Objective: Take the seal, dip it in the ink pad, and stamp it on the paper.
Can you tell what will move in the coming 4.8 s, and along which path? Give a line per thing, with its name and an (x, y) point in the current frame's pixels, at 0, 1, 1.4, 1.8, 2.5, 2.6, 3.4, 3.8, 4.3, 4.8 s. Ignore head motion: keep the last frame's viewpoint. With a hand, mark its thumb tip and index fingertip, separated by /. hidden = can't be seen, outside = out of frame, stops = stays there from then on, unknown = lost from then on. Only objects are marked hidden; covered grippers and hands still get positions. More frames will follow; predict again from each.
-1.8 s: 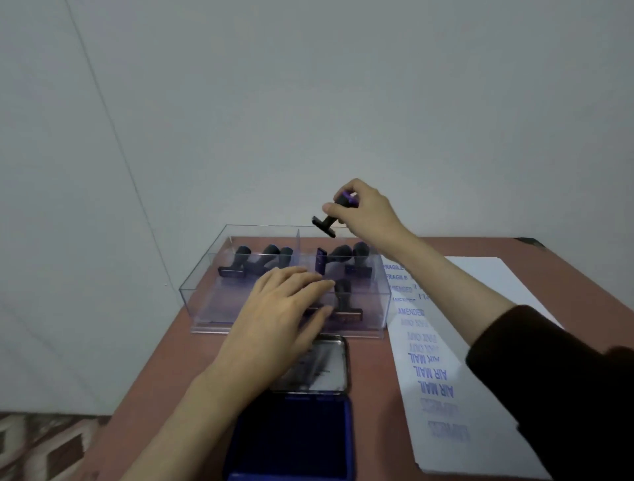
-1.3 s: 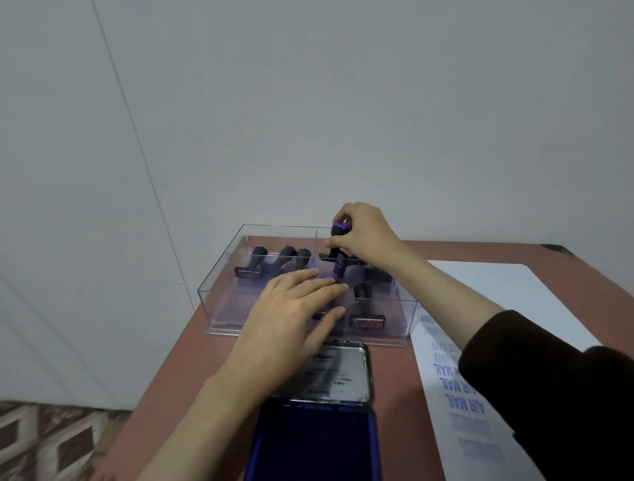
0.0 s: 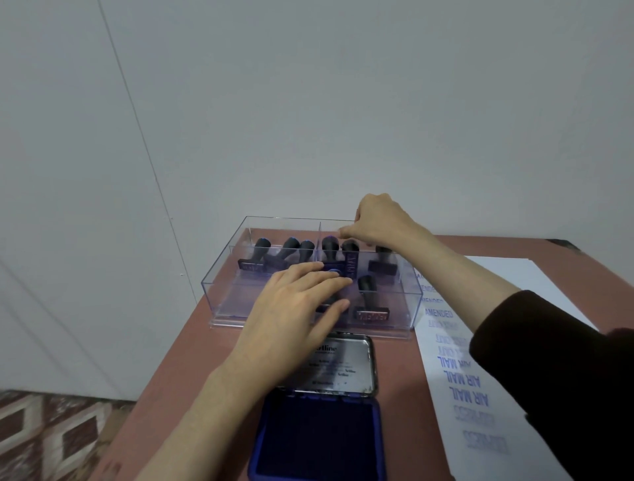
black rubber stamp with purple cap: (351, 257) (374, 228) (368, 225) (332, 310) (317, 433) (316, 434) (314, 424) (315, 425) (332, 414) (488, 279)
left hand: (345, 300)/(349, 279) (345, 300)/(347, 281) (332, 285)/(334, 267) (295, 323)/(292, 318) (289, 328)/(290, 320) (289, 329)/(289, 318) (291, 334)/(290, 317) (293, 334)/(291, 318) (295, 330)/(293, 311) (462, 362)/(451, 337)
right hand: (338, 233)/(360, 234) (373, 211)/(376, 212) (366, 205)/(370, 200) (316, 292)/(313, 272) (303, 432)/(313, 410) (303, 429)/(313, 411) (301, 418)/(312, 403) (300, 419)/(312, 408) (309, 402)/(319, 396) (475, 264)/(474, 254)

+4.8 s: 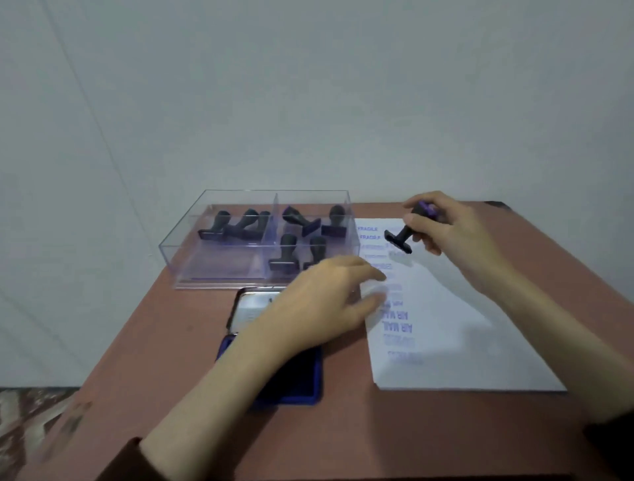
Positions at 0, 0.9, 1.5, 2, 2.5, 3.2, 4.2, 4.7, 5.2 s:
black rubber stamp with purple cap: (411, 227) (408, 244) (407, 243) (407, 244) (415, 237) (277, 327) (268, 341) stops
left hand: (387, 295)/(384, 280) (410, 333)/(408, 289) (410, 331)/(408, 288) (410, 333)/(408, 288) (410, 325)/(404, 284) (259, 294)/(263, 286) (258, 294)/(262, 279) stops
right hand: (404, 218)/(403, 209) (399, 240)/(404, 236) (398, 241)/(410, 240) (399, 241)/(409, 239) (404, 234)/(409, 229) (253, 330)/(258, 318) (250, 344)/(252, 334) (250, 345)/(250, 337) (250, 346)/(254, 340)

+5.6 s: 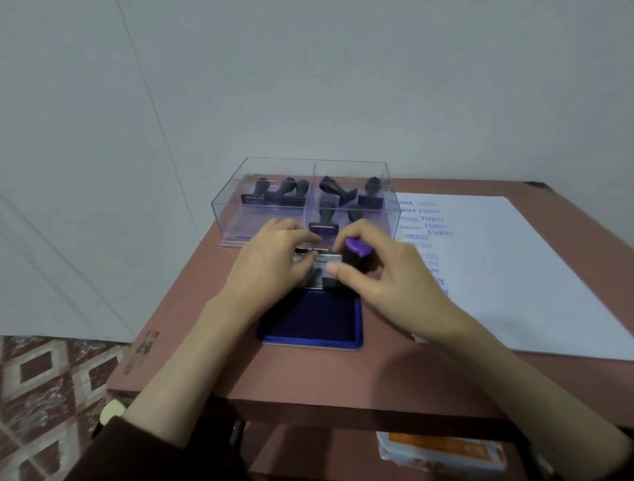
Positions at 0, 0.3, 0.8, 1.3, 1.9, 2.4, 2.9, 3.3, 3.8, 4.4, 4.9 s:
black rubber stamp with purple cap: (348, 262) (452, 219) (458, 217) (451, 218) (447, 222) (446, 224) (445, 225) (445, 223) (437, 219) (320, 273) (312, 285)
left hand: (315, 249)/(318, 237) (387, 247)/(387, 241) (420, 265)/(425, 262) (420, 264)/(423, 262) (419, 266)/(424, 262) (423, 269)/(422, 268) (426, 270)/(421, 272) (425, 271)/(422, 272) (388, 247)/(390, 246) (305, 247)/(312, 246) (303, 247)/(307, 246)
right hand: (325, 265)/(335, 252) (432, 212)/(441, 206) (448, 207)/(458, 206) (450, 203)/(472, 208) (451, 205)/(462, 214) (446, 204)/(460, 213) (445, 203)/(456, 212) (444, 202)/(455, 211) (420, 215)/(433, 213) (299, 275)/(315, 271) (292, 285)/(311, 286)

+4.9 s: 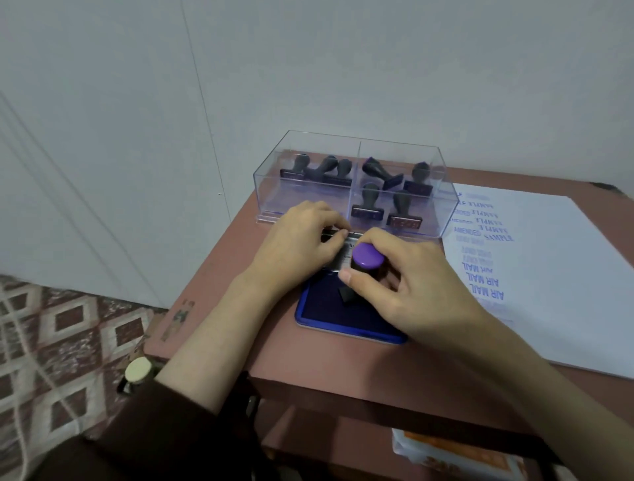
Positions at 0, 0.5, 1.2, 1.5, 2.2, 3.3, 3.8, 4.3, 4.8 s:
black rubber stamp with purple cap: (360, 271) (357, 270) (363, 272) (378, 264) (560, 200) (536, 220) (537, 220) (540, 218) (520, 115)
left hand: (345, 230)/(348, 230) (347, 230)/(352, 228) (347, 231)/(350, 231) (345, 235)/(348, 234) (493, 284)/(484, 258) (494, 287)/(488, 259) (497, 289)/(487, 260) (495, 287)/(488, 259) (462, 235)/(461, 220)
right hand: (337, 269)/(360, 272) (340, 277)/(360, 278) (341, 277)/(359, 277) (354, 262)/(372, 266) (522, 193)/(536, 207) (499, 216)/(516, 224) (499, 216)/(517, 225) (501, 214)/(515, 221) (476, 116)/(482, 110)

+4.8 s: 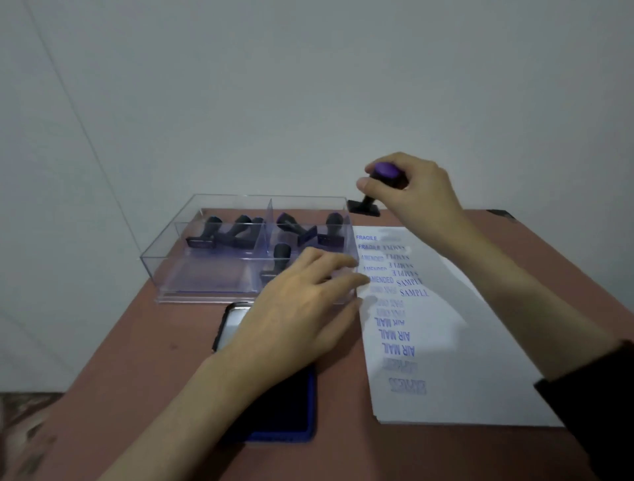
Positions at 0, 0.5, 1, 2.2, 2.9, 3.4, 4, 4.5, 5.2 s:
black rubber stamp with purple cap: (376, 188) (319, 196) (303, 211) (306, 230) stops
black rubber stamp with purple cap: (333, 230) (333, 230) (333, 230) (333, 230) (331, 231) (325, 196) (249, 288) (239, 376) (237, 380)
left hand: (358, 299)/(360, 280) (288, 271)/(300, 254) (289, 274)/(299, 251) (291, 275)/(299, 251) (292, 277)/(300, 251) (288, 273)/(297, 246) (238, 303)/(239, 292) (243, 310)/(245, 294) (242, 315)/(245, 293)
right hand: (358, 177)/(365, 170) (304, 189)/(320, 175) (291, 208)/(302, 194) (320, 198)/(329, 189) (317, 228)/(328, 207) (311, 190)/(316, 176) (232, 288)/(242, 260) (218, 381)/(238, 360) (224, 377)/(235, 369)

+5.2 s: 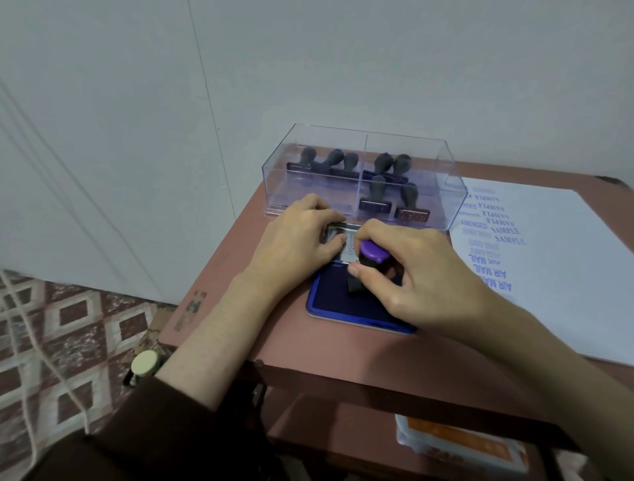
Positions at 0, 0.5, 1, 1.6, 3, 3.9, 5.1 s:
black rubber stamp with purple cap: (368, 267) (369, 267) (411, 239) (581, 210) (560, 226) (582, 198) (386, 253)
left hand: (345, 232)/(345, 215) (347, 231)/(347, 214) (351, 227)/(350, 210) (507, 283)/(491, 255) (503, 288)/(490, 259) (455, 232)/(442, 224) (346, 223)/(348, 225)
right hand: (349, 267)/(364, 260) (350, 266)/(362, 258) (377, 233)/(388, 233) (532, 204)/(536, 198) (514, 225)/(519, 219) (511, 197)/(514, 179) (357, 250)/(378, 241)

